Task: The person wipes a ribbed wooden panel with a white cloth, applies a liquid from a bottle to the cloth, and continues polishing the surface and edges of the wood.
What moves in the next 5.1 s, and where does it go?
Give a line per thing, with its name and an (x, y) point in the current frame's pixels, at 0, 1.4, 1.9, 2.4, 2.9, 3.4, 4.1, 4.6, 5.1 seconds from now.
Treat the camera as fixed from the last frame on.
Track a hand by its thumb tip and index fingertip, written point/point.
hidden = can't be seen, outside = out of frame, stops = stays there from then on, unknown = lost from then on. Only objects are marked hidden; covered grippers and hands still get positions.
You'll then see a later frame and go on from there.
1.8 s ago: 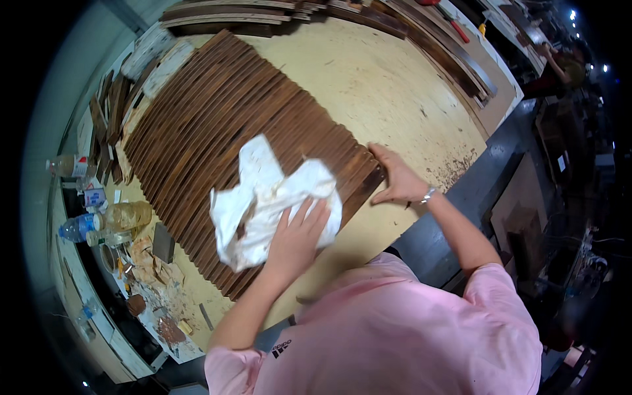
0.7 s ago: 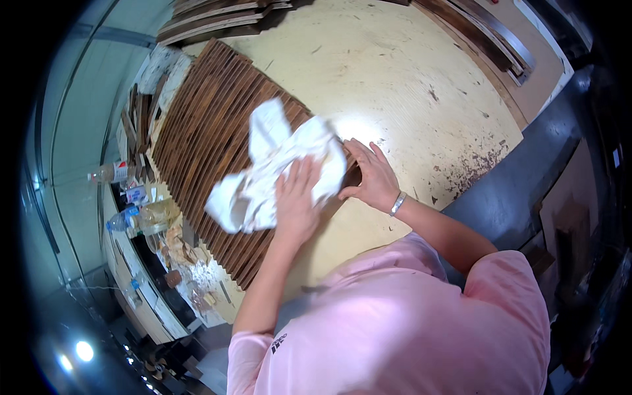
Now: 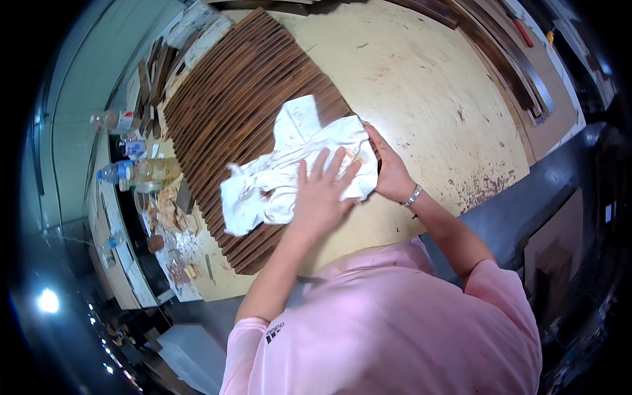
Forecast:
white cloth: (294, 170) (180, 231) (158, 200) stops
ribbed panel of wooden slats: (252, 118) (252, 118) (252, 118) (259, 107) (263, 110) (272, 128) (288, 130) (287, 141) (278, 146)
flat white wrapped brick: (206, 41) (206, 41) (206, 41) (206, 41) (206, 41) (206, 41) (213, 43) (224, 61) (219, 65)
left hand: (335, 196)/(337, 162) (184, 233)/(178, 226) (201, 120)/(192, 116) (219, 53)/(205, 57) (223, 56)/(208, 64) (242, 71)/(230, 80) (217, 42)/(203, 40) (224, 73)/(214, 63) (177, 141)/(190, 132)
right hand: (357, 182)/(368, 125) (336, 215)/(305, 180) (305, 221)/(274, 198) (301, 235)/(276, 203) (301, 231)/(275, 201) (304, 234)/(284, 220) (282, 49)/(291, 29) (289, 38)/(297, 27) (307, 17)/(302, 21)

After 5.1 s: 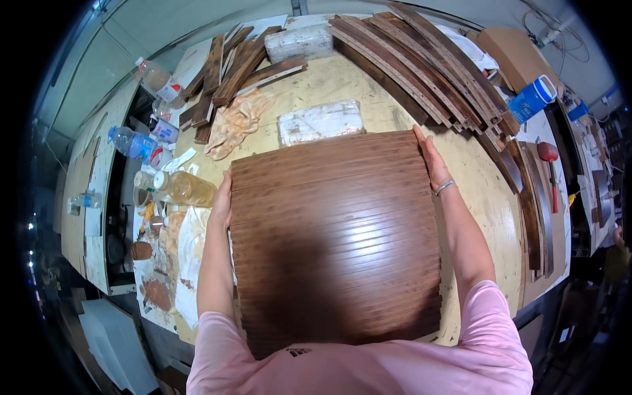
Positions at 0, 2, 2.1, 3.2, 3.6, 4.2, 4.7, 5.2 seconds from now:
white cloth: (193, 259) (259, 328) (270, 313) (250, 284) (260, 282) (251, 287) (238, 264) (243, 262)
white-capped bottle of yellow liquid: (186, 189) (186, 189) (186, 189) (186, 189) (186, 189) (179, 202) (192, 220) (201, 211)
left hand: (226, 170)/(240, 164) (206, 356)/(219, 345) (201, 348)/(215, 336) (201, 316)/(191, 311) (205, 311)/(213, 301) (212, 299)/(221, 285) (190, 270)/(202, 256) (195, 269)/(209, 255)
right hand: (428, 134)/(413, 127) (284, 348)/(269, 305) (281, 341)/(268, 316) (226, 283)/(225, 288) (227, 237)/(237, 244) (181, 187)/(190, 168) (208, 243)/(205, 237) (220, 241)/(223, 236)

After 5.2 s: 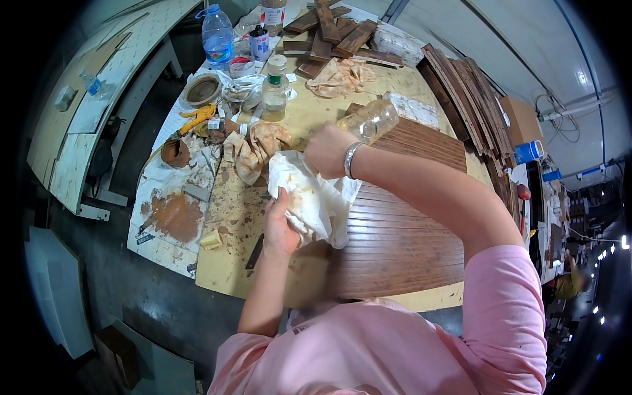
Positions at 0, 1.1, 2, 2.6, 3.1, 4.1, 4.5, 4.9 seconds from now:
white cloth: (311, 199) (334, 206) (423, 235) (444, 226) (440, 237) (449, 243) (419, 249) (433, 243)
white-capped bottle of yellow liquid: (363, 124) (336, 118) (395, 148) stops
left hand: (280, 187)/(294, 178) (338, 226)/(345, 225) (407, 285)/(428, 269) (435, 269)/(448, 247) (429, 288)/(442, 268) (432, 287)/(452, 278) (414, 284)/(421, 267) (426, 277)/(437, 267)
right hand: (326, 165)/(328, 162) (313, 103)/(323, 96) (433, 283)/(449, 252) (427, 284)/(444, 251) (429, 284)/(440, 258) (427, 278)/(431, 262) (430, 282)/(441, 255) (431, 283)/(447, 254)

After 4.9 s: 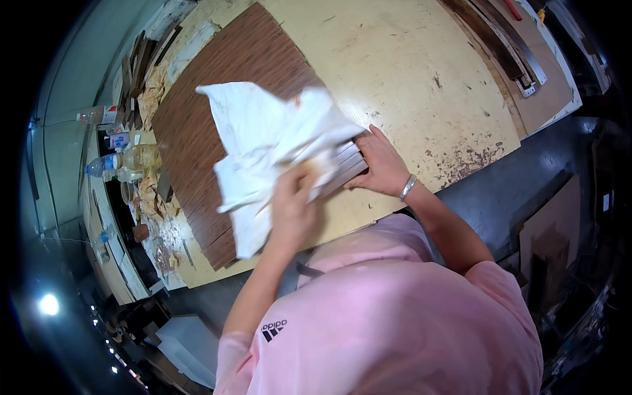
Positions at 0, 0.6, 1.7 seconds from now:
white cloth: (272, 153) (289, 112) (300, 192)
left hand: (307, 193)/(311, 172) (300, 163)/(299, 143) (274, 232)/(270, 225)
right hand: (347, 185)/(344, 132) (350, 185)/(351, 120) (355, 182)/(345, 120)

